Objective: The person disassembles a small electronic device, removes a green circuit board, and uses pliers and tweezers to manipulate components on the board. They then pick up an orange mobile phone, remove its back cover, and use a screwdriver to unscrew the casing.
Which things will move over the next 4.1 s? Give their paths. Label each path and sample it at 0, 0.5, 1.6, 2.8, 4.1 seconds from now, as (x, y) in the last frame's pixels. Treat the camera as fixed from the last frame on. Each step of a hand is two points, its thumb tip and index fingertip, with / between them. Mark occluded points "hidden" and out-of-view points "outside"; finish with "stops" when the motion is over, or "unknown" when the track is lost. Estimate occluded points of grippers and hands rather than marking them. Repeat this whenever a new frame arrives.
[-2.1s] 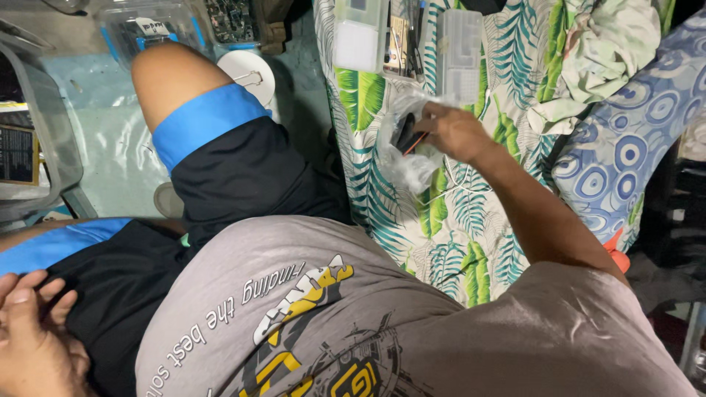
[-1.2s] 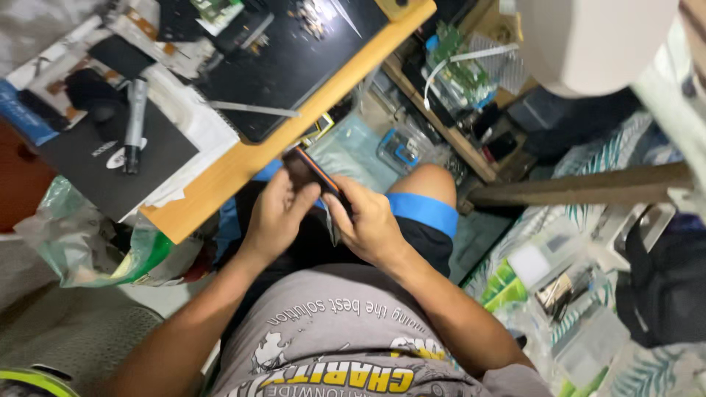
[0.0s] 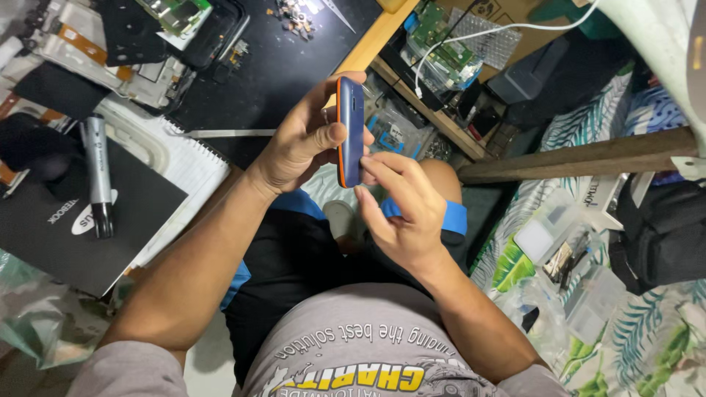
dark blue phone back cover: (352, 132) (354, 135) (363, 136) (413, 113) (27, 324)
left hand: (342, 130)/(360, 77) (355, 140)/(356, 78) (360, 140)/(353, 79) (322, 102)/(367, 92) (272, 100)/(319, 85)
right hand: (360, 186)/(367, 160) (360, 188)/(364, 160) (377, 180)/(379, 151) (438, 155)/(444, 123) (132, 315)/(92, 255)

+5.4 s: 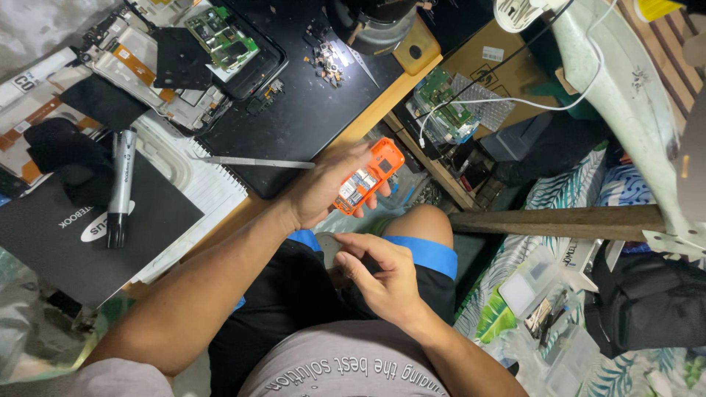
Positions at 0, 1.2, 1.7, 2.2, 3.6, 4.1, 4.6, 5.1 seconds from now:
orange mobile phone: (367, 176) (351, 178) (351, 177) (364, 169) (350, 174) (348, 178) (346, 173) (344, 170)
silver precision screwdriver with red cap: hidden hidden hidden hidden (411, 164) (414, 170) (412, 165) (425, 167)
left hand: (363, 156)/(385, 169) (364, 184)/(368, 171) (366, 185)/(368, 172) (357, 143)/(381, 145) (345, 140)/(372, 128) (347, 144)/(373, 131) (338, 136)/(371, 127) (346, 146)/(366, 120)
right hand: (341, 257)/(339, 238) (677, 150)/(686, 155) (662, 137)/(678, 141) outside (402, 164)/(419, 161) (404, 170)/(414, 171) (400, 169)/(414, 158) (416, 167)/(422, 161)

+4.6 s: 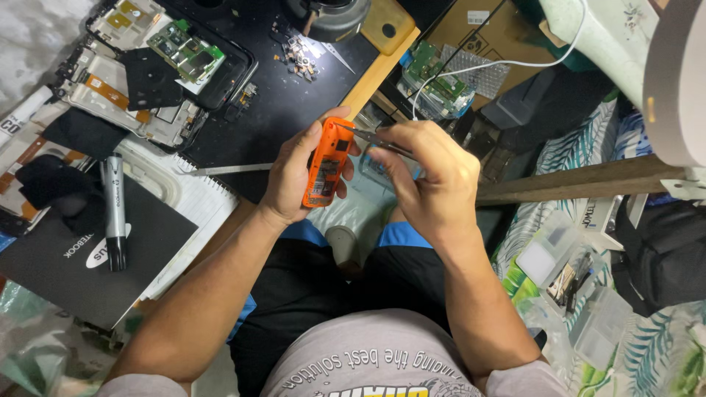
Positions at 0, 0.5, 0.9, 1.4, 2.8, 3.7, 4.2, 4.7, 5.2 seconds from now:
orange mobile phone: (328, 162) (325, 160) (351, 158) (360, 185) (316, 174) (321, 168) stops
silver precision screwdriver with red cap: (386, 144) (405, 144) (392, 143) (391, 153) (360, 153) (350, 149) stops
left hand: (311, 125)/(347, 110) (322, 135)/(341, 104) (367, 176)/(353, 108) (360, 160)/(370, 135) (298, 121)/(345, 112) (301, 115)/(343, 115) stops
right hand: (375, 151)/(386, 137) (396, 146)/(400, 138) (406, 134)/(402, 135) (401, 142)/(396, 144) (361, 161)/(364, 152) (352, 163)/(349, 155) (347, 156)/(356, 147) (348, 157)/(348, 142) (351, 162)/(347, 143)

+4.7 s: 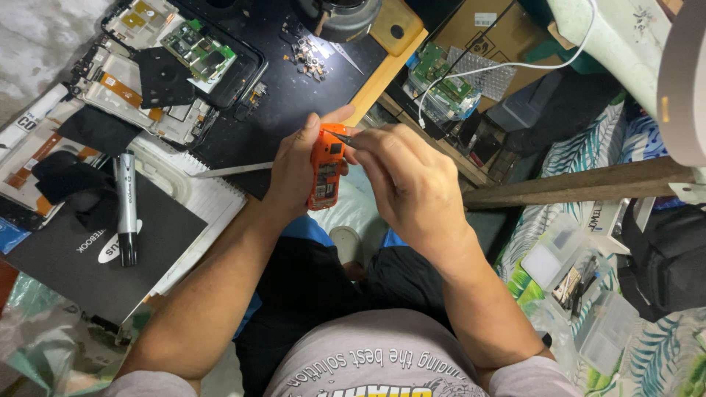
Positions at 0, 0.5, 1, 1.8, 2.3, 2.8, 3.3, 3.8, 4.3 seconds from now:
orange mobile phone: (328, 167) (328, 167) (322, 163) (311, 171) (277, 184) (240, 239) (231, 200) (223, 163) (280, 317)
silver precision screwdriver with red cap: (359, 146) (356, 147) (385, 142) (419, 165) (364, 200) (357, 198) (357, 198) (360, 201) (347, 287)
left hand: (311, 115)/(349, 111) (310, 116)/(351, 111) (300, 110)/(344, 105) (321, 136)/(325, 133) (301, 164)/(304, 160) (254, 224)/(250, 223) (221, 109)/(216, 100) (252, 160)/(247, 148) (236, 270)/(296, 264)
right hand: (356, 153)/(355, 138) (358, 158)/(355, 139) (382, 150)/(389, 139) (409, 166)/(413, 159) (364, 197)/(362, 197) (361, 195)/(359, 195) (358, 195)/(357, 196) (360, 197)/(360, 197) (350, 289)/(357, 285)

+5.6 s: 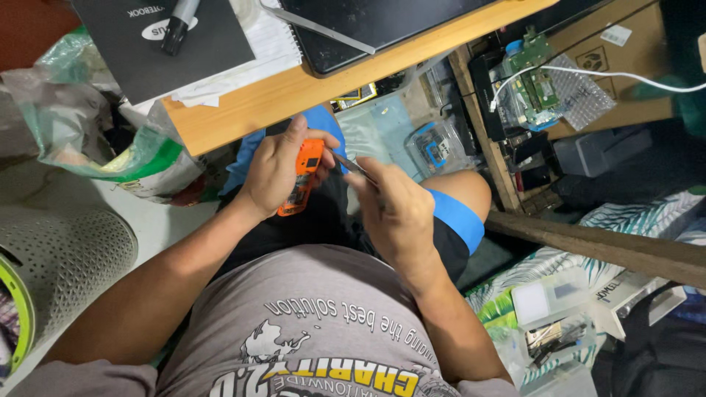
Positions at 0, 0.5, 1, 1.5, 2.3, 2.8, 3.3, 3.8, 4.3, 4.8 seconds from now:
orange mobile phone: (301, 176) (304, 174) (308, 169) (310, 170) (303, 161) (320, 66) outside (323, 90) (337, 129) (343, 136)
silver precision screwdriver with red cap: (362, 173) (363, 168) (366, 163) (369, 161) (393, 172) (420, 152) (397, 156) (394, 164) (385, 171) (388, 172)
left hand: (295, 116)/(335, 148) (305, 134)/(338, 134) (303, 125)/(341, 128) (303, 122)/(343, 128) (318, 132)/(336, 116) (343, 74)/(347, 38) outside (310, 11)/(360, 27) (331, 62)/(381, 76) (330, 63)/(387, 80)
right hand: (351, 174)/(359, 159) (358, 178)/(362, 159) (368, 174)/(373, 158) (373, 172)/(372, 159) (391, 178)/(396, 171) (419, 155)/(424, 148) (396, 157)/(397, 152) (396, 174)/(403, 162) (377, 173)/(384, 168) (383, 173)/(392, 161)

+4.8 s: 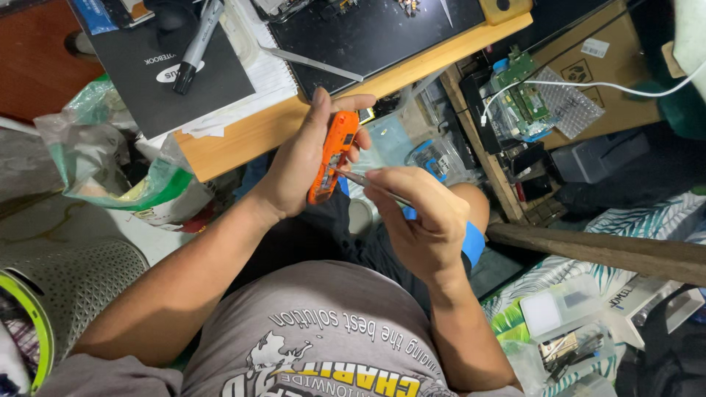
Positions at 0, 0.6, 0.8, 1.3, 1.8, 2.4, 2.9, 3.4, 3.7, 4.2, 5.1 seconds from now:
orange mobile phone: (333, 157) (334, 155) (334, 153) (332, 156) (333, 156) (323, 151) (329, 16) (326, 54) (324, 77) (332, 137) (335, 148)
silver precision screwdriver with red cap: (373, 186) (378, 185) (378, 184) (376, 190) (370, 184) (403, 175) (415, 172) (394, 185) (417, 181) (392, 183) (377, 177)
left hand: (316, 94)/(371, 104) (330, 110)/(368, 105) (331, 107)/(370, 97) (326, 108)/(367, 101) (327, 109)/(366, 101) (336, 129)/(353, 107) (344, 35)/(337, 6) outside (302, 25)/(353, 34) (307, 91)/(361, 86) (314, 113)/(361, 98)
right hand: (369, 188)/(375, 176) (374, 190)/(382, 178) (379, 189)/(383, 178) (372, 194)/(379, 181) (378, 191)/(376, 181) (399, 184)/(407, 174) (408, 175)/(414, 166) (390, 186)/(396, 179) (409, 184)/(418, 175) (390, 188)/(398, 183) (382, 190)/(385, 179)

